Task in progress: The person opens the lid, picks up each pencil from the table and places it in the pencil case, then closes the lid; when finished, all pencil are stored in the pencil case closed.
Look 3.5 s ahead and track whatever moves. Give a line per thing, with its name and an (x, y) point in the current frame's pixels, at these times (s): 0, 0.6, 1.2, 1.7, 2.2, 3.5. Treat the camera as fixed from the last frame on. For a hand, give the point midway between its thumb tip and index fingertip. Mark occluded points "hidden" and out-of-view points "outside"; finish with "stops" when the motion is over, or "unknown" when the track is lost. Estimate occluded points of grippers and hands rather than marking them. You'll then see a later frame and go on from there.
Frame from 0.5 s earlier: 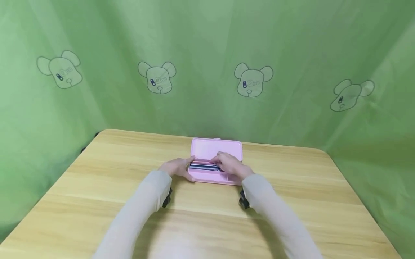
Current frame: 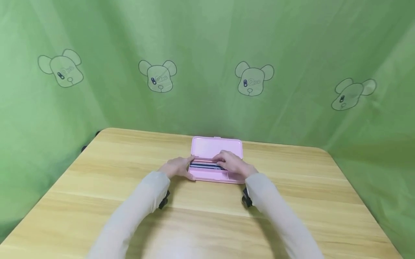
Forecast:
right hand: (225, 162) (249, 151) (252, 149) (255, 148) (259, 144) (253, 170)

